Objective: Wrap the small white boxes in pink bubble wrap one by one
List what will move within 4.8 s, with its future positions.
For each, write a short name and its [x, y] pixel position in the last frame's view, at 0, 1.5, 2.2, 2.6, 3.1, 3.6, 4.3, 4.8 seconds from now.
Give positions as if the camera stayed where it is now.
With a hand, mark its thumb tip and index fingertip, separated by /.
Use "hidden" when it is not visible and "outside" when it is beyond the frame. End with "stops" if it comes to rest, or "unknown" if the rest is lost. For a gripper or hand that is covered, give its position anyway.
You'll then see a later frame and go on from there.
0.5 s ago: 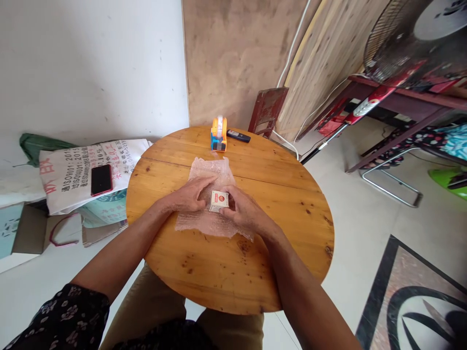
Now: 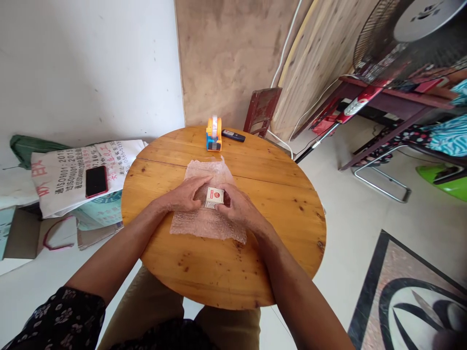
pink bubble wrap sheet: [208, 202] [215, 191] [217, 189] [217, 191] [212, 188] [207, 189] [207, 189] [223, 186]
left hand: [198, 201]/[212, 178] [206, 211]/[207, 212] [216, 196]/[209, 199] [215, 196]/[209, 196] [216, 196]/[212, 192] [195, 194]/[194, 188] [201, 199]/[191, 198] [215, 200]/[211, 199]
right hand: [219, 206]/[214, 193] [223, 195]/[218, 187] [224, 197]/[229, 198] [224, 195]/[232, 198] [219, 198]/[216, 197] [212, 206]/[208, 199] [211, 205]/[209, 200] [213, 205]/[210, 189]

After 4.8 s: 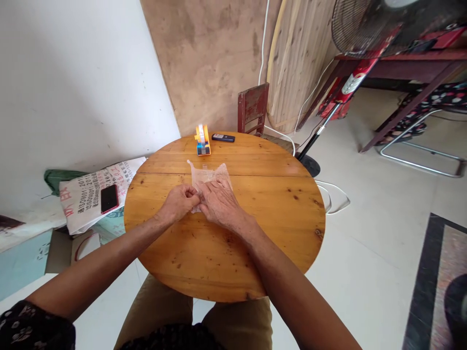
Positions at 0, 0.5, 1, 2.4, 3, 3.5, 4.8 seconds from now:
pink bubble wrap sheet: [208, 185] [209, 188] [212, 193] [204, 191] [201, 189] [203, 188] [205, 188]
left hand: [200, 198]/[197, 198] [199, 204]/[203, 201] [200, 204]/[205, 201] [200, 205]/[207, 202] [205, 196]/[197, 197] [203, 200]/[200, 200] [205, 200]/[213, 192]
right hand: [201, 203]/[197, 190] [212, 201]/[202, 186] [227, 185]/[232, 180] [208, 189]/[206, 185] [209, 196]/[203, 188] [217, 179]/[213, 176] [203, 175]/[207, 176]

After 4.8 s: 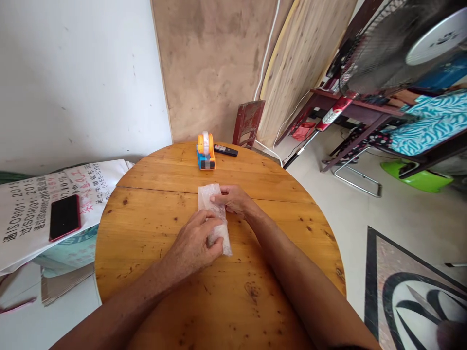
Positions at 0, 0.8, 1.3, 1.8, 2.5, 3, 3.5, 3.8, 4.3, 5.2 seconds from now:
pink bubble wrap sheet: [214, 218] [214, 217] [217, 219] [216, 228] [216, 241] [216, 245] [217, 233] [216, 231] [215, 230] [212, 238]
left hand: [216, 236]/[226, 225] [214, 235]/[221, 227] [212, 234]/[213, 223] [212, 232]/[201, 207] [207, 242]/[209, 235] [216, 246]/[212, 235] [218, 225]/[217, 227] [213, 222]/[213, 224] [213, 223]/[215, 223] [219, 228]/[220, 232]
right hand: [210, 198]/[214, 199] [211, 196]/[211, 196] [217, 206]/[219, 202] [223, 229]/[224, 226] [225, 252]/[217, 251] [225, 250]/[216, 249] [226, 221]/[222, 222] [226, 239]/[229, 211] [217, 245]/[215, 223] [213, 242]/[213, 231]

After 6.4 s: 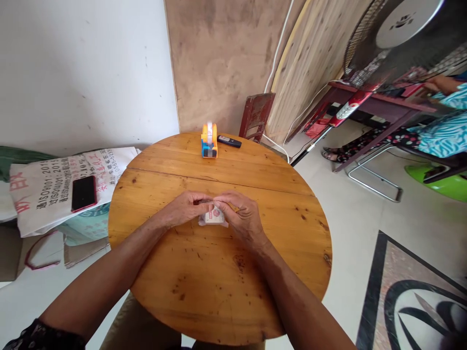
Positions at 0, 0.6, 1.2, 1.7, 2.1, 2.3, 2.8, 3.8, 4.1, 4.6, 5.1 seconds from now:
left hand: [216, 207]/[219, 208] [211, 201]/[214, 205] [210, 202]/[216, 203] [212, 201]/[216, 201] [210, 202]/[215, 199] [210, 203]/[214, 199] [195, 185]/[197, 186] unknown
right hand: [217, 201]/[212, 203] [215, 204]/[208, 205] [216, 204]/[208, 203] [218, 210]/[207, 207] [236, 198]/[229, 193] [236, 196]/[230, 192] [237, 190]/[232, 187] stops

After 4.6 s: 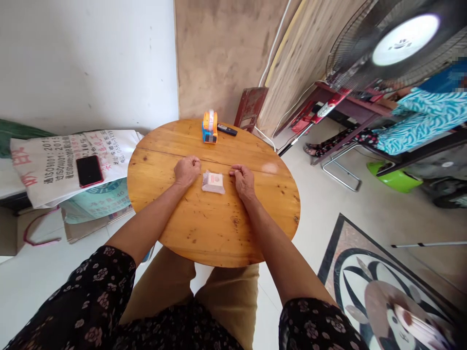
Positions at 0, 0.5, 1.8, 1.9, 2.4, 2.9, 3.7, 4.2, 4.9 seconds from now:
small white box with red print: [215, 181] [215, 181] [218, 181] [218, 182] [223, 187] [227, 186] [225, 185] [228, 177] [228, 177]
pink bubble wrap sheet: [214, 183] [214, 183] [216, 184] [216, 185] [221, 185] [226, 183] [225, 176] stops
left hand: [197, 163]/[199, 164] [198, 163]/[200, 164] [212, 175]/[212, 174] [213, 178]/[214, 178] [221, 186]/[221, 168] [223, 192]/[222, 162] [221, 192]/[224, 179] [219, 180]/[219, 180] [217, 173]/[215, 163]
right hand: [237, 171]/[232, 167] [237, 170]/[232, 167] [225, 185]/[221, 177] [223, 184]/[221, 178] [228, 171]/[227, 173] [239, 159]/[238, 163] [261, 152]/[263, 150] [225, 179]/[234, 176] [239, 172]/[244, 179]

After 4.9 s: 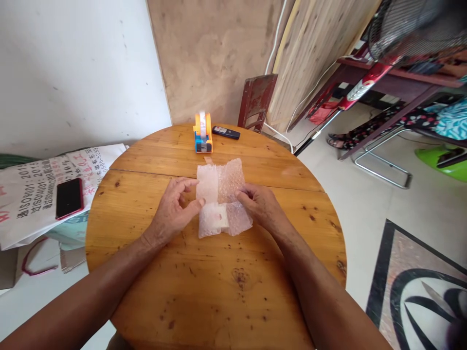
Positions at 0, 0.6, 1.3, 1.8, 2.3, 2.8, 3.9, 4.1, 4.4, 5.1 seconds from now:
small white box with red print: [216, 218] [216, 218] [216, 218] [216, 218] [216, 218] [219, 212] [295, 225] stops
pink bubble wrap sheet: [222, 199] [216, 198] [222, 198] [219, 200] [214, 220] [214, 220] [203, 207] [199, 214] [209, 212] [205, 220]
left hand: [203, 202]/[202, 185] [207, 204]/[199, 188] [191, 197]/[189, 179] [195, 197]/[191, 176] [193, 204]/[195, 196] [218, 236]/[212, 180] unknown
right hand: [238, 194]/[246, 204] [228, 192]/[219, 195] [245, 187]/[247, 180] [239, 189]/[230, 192] [229, 220]/[239, 224] [225, 223]/[217, 203] [143, 240]/[156, 232] [182, 218]/[190, 209] [241, 233]/[240, 211] [218, 227]/[213, 221]

